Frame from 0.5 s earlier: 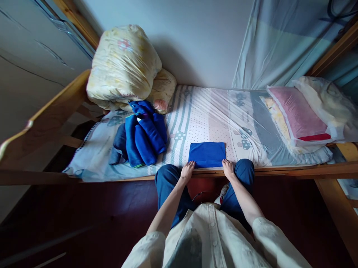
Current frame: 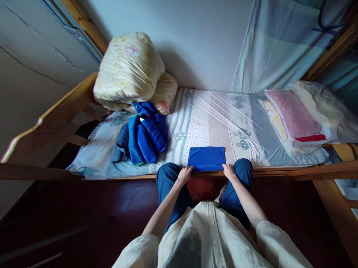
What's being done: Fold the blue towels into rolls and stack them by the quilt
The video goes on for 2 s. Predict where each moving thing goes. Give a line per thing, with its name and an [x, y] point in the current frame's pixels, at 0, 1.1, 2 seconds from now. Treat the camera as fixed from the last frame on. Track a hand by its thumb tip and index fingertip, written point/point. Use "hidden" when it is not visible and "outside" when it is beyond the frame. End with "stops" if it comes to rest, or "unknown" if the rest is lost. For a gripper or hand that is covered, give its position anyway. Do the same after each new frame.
left hand: [188, 171]/[194, 166] [189, 160]/[188, 160] [188, 161]/[188, 161]
right hand: [226, 168]/[221, 166] [223, 159]/[223, 161] [223, 159]/[223, 160]

